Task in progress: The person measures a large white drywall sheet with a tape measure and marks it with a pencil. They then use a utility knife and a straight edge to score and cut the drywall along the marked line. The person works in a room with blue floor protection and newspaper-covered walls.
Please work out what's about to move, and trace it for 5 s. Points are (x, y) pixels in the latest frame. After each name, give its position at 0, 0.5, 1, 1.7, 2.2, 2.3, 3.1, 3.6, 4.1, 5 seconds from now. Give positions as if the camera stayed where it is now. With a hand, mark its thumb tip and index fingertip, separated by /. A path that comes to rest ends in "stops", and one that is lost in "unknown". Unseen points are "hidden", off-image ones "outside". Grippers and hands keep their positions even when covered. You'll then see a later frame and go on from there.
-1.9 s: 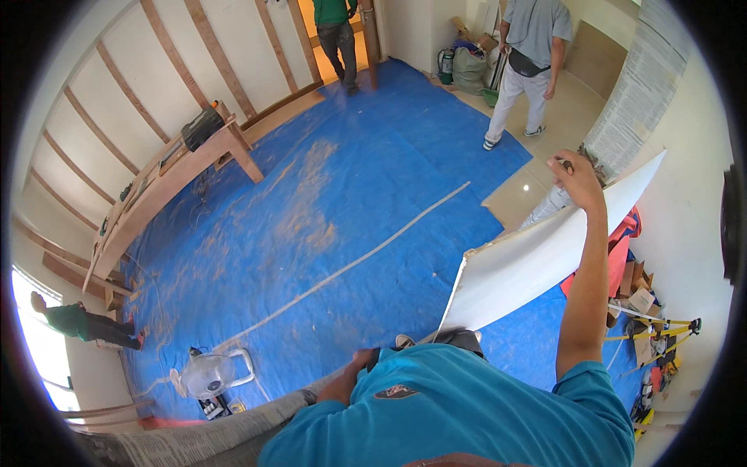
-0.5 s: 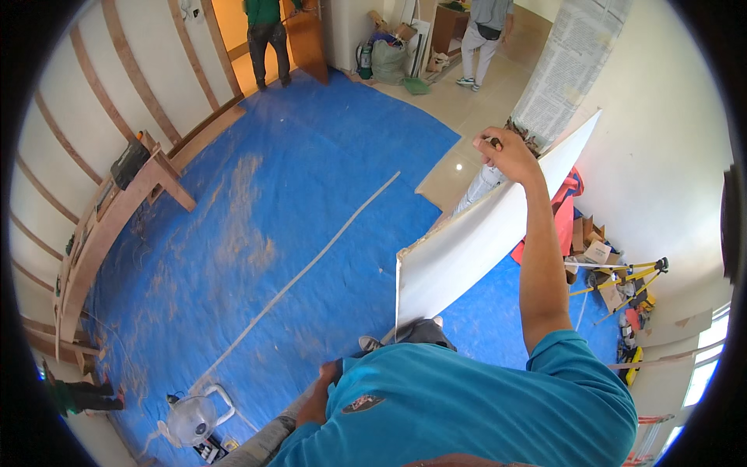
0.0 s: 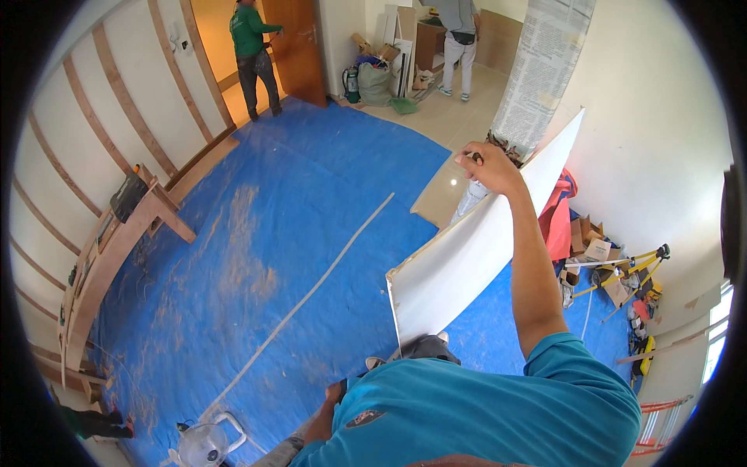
dark pencil: (475, 156) (475, 157) (473, 156) (474, 157) (476, 156) (476, 156) (477, 155) (475, 157) (476, 155) (596, 316)
left hand: (346, 382)/(344, 383) (346, 384)/(344, 385) (347, 380)/(343, 380) (347, 386)/(344, 384) (345, 382)/(344, 379) (345, 382)/(344, 380) (348, 383)/(346, 382) (348, 384)/(345, 386) (363, 380)/(364, 382) (432, 342)/(433, 347)
right hand: (459, 159)/(462, 160) (458, 160)/(462, 160) (459, 159)/(462, 161) (458, 159)/(462, 160) (460, 157)/(463, 159) (461, 158)/(464, 160) (461, 158)/(463, 160) (460, 158)/(464, 161) (460, 155)/(463, 155) (596, 312)/(588, 320)

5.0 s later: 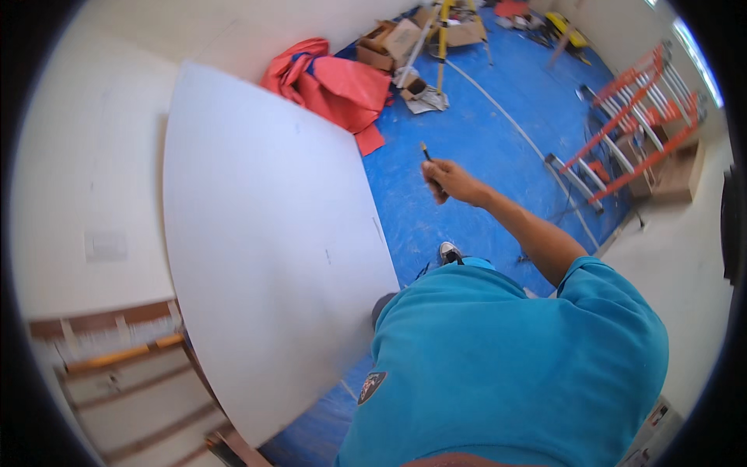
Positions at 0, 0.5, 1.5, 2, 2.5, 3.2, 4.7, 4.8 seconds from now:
dark pencil: (431, 166) (506, 108) hidden hidden hidden hidden hidden hidden
left hand: (373, 319)/(381, 316) (375, 245)/(381, 246) (381, 187)/(382, 190) (410, 174)/(410, 179) (430, 150)/(428, 154) (444, 45)/(443, 49) (465, 78)/(464, 84) (465, 79)/(464, 85)
right hand: (424, 166)/(427, 181) (514, 114)/(497, 99) unknown

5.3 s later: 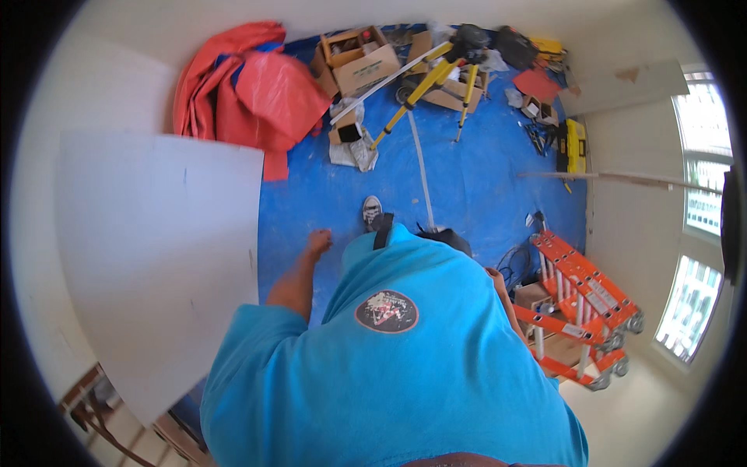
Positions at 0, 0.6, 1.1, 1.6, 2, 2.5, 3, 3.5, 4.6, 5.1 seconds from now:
yellow and black utility knife: hidden hidden hidden hidden hidden hidden hidden hidden (466, 86) (529, 122)
left hand: (331, 229)/(331, 232) (359, 246)/(357, 245) (372, 254)/(367, 255) (365, 244)/(365, 247) (360, 213)/(359, 215) (343, 222)/(344, 223) (439, 167)/(433, 167) (486, 93)/(481, 96) (467, 89)/(468, 92) (521, 118)/(520, 120)
right hand: (481, 267)/(480, 269) (494, 195)/(492, 196) (484, 170)/(482, 174) (500, 189)/(498, 195) (506, 209)/(503, 214) (511, 203)/(508, 208) (522, 157)/(523, 159) (523, 144)/(529, 141) (530, 135)/(535, 133) (536, 119)/(531, 120)

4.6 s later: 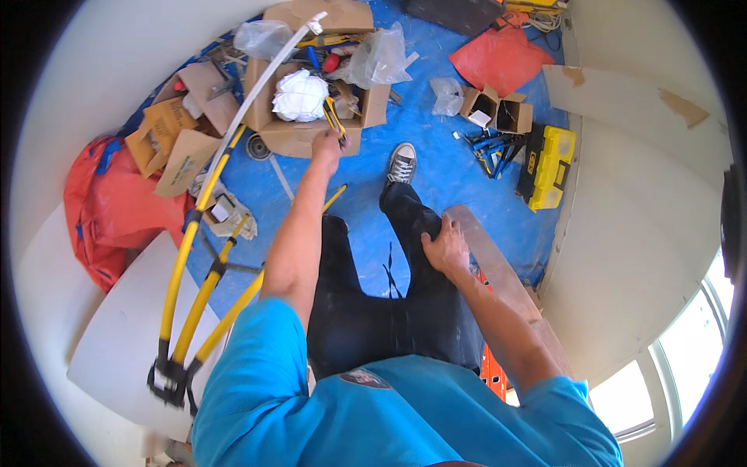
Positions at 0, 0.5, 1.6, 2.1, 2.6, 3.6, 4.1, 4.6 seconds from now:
dark pencil: hidden hidden hidden (323, 407) (310, 374) (269, 393) hidden hidden
yellow and black utility knife: (334, 120) (388, 282) (294, 411) (321, 410) (295, 396) (216, 397) (177, 390) (178, 387)
long white wooden straight edge: hidden (214, 413) (214, 413) (214, 413) (214, 413) (214, 413) (214, 413) (190, 405)
left hand: (336, 128)/(340, 130) (364, 288)/(370, 276) (302, 418)/(290, 401) (319, 416)/(311, 394) (308, 381)/(302, 363) (264, 397)/(262, 385) (222, 405)/(226, 403) (186, 403)/(197, 407)
right hand: (427, 235)/(448, 215) (399, 284)/(402, 263) (313, 422)/(322, 408) (317, 423)/(325, 410) (290, 398)/(298, 392) (211, 397)/(216, 395) (177, 392)/(179, 389) (169, 383)/(173, 383)

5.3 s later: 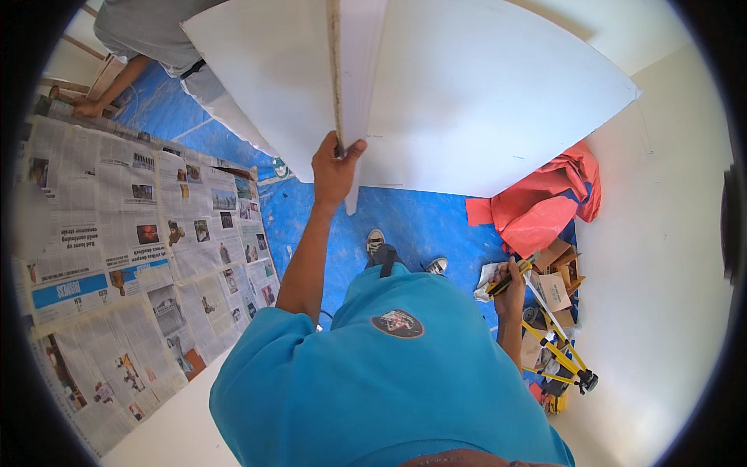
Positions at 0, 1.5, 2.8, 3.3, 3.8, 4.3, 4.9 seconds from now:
dark pencil: (340, 149) (395, 174) (378, 219) (381, 210) (384, 203) (411, 201) (406, 190)
yellow and black utility knife: (509, 278) (552, 239) hidden hidden (578, 206) (607, 192) (602, 197)
long white wooden straight edge: (354, 99) (504, 189) (535, 219) (522, 244) (516, 183) (498, 164) (479, 163)
left hand: (366, 140)/(353, 141) (379, 149)/(387, 145) (363, 203)/(372, 198) (356, 209)/(369, 204) (375, 189)/(379, 187) (402, 186)/(406, 187) (395, 180)/(401, 175)
right hand: (514, 260)/(509, 266) (561, 226)/(554, 229) (564, 226)/(562, 190) (549, 240)/(545, 202) (559, 205)/(558, 187) (609, 171)/(604, 178) (613, 185)/(603, 182)

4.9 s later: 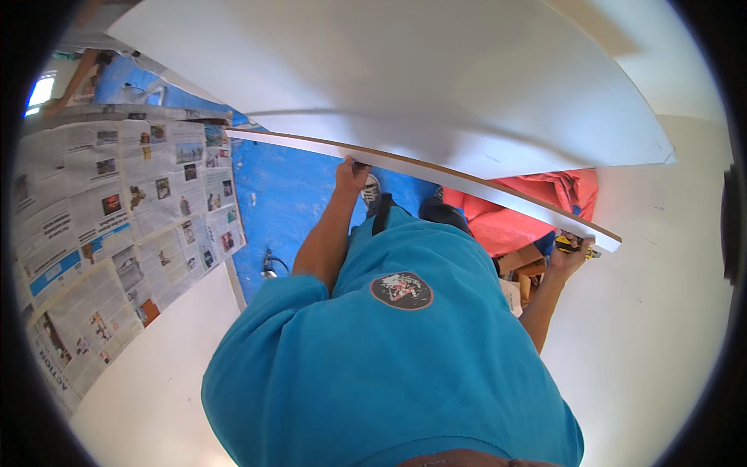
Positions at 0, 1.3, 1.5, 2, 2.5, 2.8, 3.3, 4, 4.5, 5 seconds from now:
dark pencil: (357, 167) (376, 120) (376, 116) (377, 114) (348, 108) (346, 106) hidden hidden hidden (524, 168)
yellow and black utility knife: (575, 246) (576, 201) (575, 198) (569, 195) (547, 186) (542, 182) (541, 185) (543, 198) (541, 192) (583, 207)
long white wooden straight edge: (420, 170) (404, 114) (406, 109) (407, 111) (440, 119) (452, 121) (455, 127) (443, 127) stops
left hand: (346, 155)/(355, 149) (372, 96)/(372, 100) (370, 92)/(371, 96) (368, 91)/(371, 94) (362, 100)/(359, 88) (359, 91)/(357, 82) (481, 155)/(467, 157) (521, 159)/(514, 155) (525, 165)/(524, 165) (536, 161)/(527, 164)
right hand: (595, 239)/(585, 230) (589, 188)/(580, 194) (588, 183)/(581, 188) (582, 182)/(575, 181) (564, 176)/(555, 178) (559, 170)/(549, 174) (557, 171)/(549, 175) (556, 181)/(548, 182) (552, 176)/(545, 175) (573, 202)/(576, 198)

